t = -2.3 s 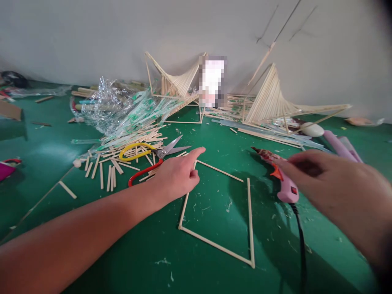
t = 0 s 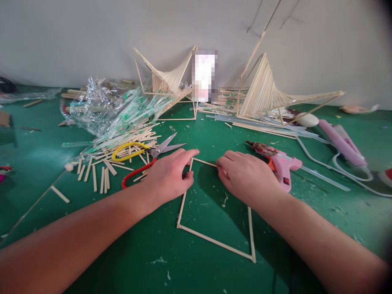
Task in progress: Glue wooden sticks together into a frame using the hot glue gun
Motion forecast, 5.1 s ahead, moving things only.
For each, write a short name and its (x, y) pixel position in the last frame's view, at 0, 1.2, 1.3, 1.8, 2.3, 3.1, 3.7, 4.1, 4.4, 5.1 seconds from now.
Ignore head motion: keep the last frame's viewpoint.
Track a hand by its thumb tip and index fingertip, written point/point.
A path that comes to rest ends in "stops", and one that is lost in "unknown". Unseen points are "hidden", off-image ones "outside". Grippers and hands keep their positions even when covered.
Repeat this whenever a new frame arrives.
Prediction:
pink hot glue gun with black cord: (278, 161) (278, 161) (278, 161) (278, 161) (278, 161) (278, 161) (278, 161) (285, 162) (329, 164) (317, 185)
single wooden stick: (215, 166) (215, 168) (216, 169) (215, 169) (215, 168) (216, 168) (217, 167) (224, 170) (231, 171) (235, 171)
left hand: (188, 171)/(199, 153) (187, 171)/(196, 154) (187, 171)/(195, 155) (187, 171)/(196, 154) (187, 172)/(197, 155) (188, 172)/(197, 156) (191, 168)/(198, 154) (216, 169)/(219, 167) (226, 172)/(223, 172) (231, 169)/(223, 172)
right hand: (221, 166)/(222, 172) (276, 192)/(304, 217) (275, 188)/(300, 209) (200, 239)/(198, 235) (204, 235)/(204, 243) (205, 235)/(203, 244) (283, 179)/(303, 196) (276, 167)/(289, 183) (322, 181)/(319, 180) (291, 185)/(309, 218)

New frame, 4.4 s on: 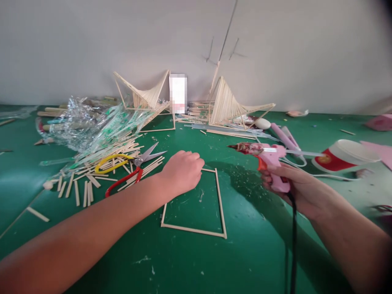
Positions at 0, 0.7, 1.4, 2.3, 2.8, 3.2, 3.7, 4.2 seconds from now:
pink hot glue gun with black cord: (268, 156) (262, 171) stops
right hand: (264, 168)/(264, 168) (246, 175)/(260, 198) (250, 173)/(255, 194) stops

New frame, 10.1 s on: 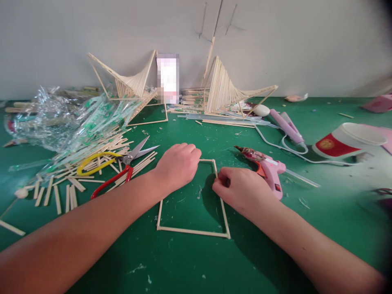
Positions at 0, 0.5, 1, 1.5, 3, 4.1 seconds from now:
single wooden stick: (202, 160) (203, 160) (203, 161) (203, 161) (204, 162) (191, 161)
left hand: (198, 158)/(194, 162) (198, 159)/(194, 162) (197, 159)/(194, 163) (198, 159)/(194, 163) (199, 162)/(198, 163) (162, 178)/(167, 174)
right hand: (220, 181)/(223, 189) (221, 181)/(224, 189) (221, 180)/(224, 189) (220, 180)/(223, 189) (219, 174)/(224, 182) (207, 207)/(201, 168)

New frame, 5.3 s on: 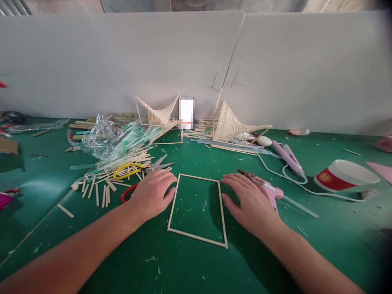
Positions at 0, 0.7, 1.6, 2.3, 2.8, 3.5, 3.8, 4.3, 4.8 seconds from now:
left hand: (174, 186)/(179, 182) (176, 189)/(181, 185) (177, 193)/(182, 187) (177, 194)/(182, 187) (177, 194)/(182, 187) (177, 194)/(181, 188) (177, 194)/(181, 188) (177, 194)/(181, 189) (175, 190)/(179, 186)
right hand: (224, 194)/(219, 182) (234, 194)/(226, 198) (224, 197)/(219, 190) (223, 198)/(218, 191) stops

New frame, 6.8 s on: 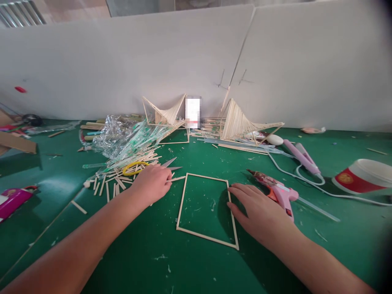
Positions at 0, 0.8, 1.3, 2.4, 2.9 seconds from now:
small bunch of wooden sticks: (173, 180) (167, 167) (161, 171) (161, 178) (158, 172)
left hand: (168, 181)/(168, 183) (172, 163)/(175, 157) (174, 166)/(175, 178) (175, 173)/(183, 186) (162, 156)/(173, 170)

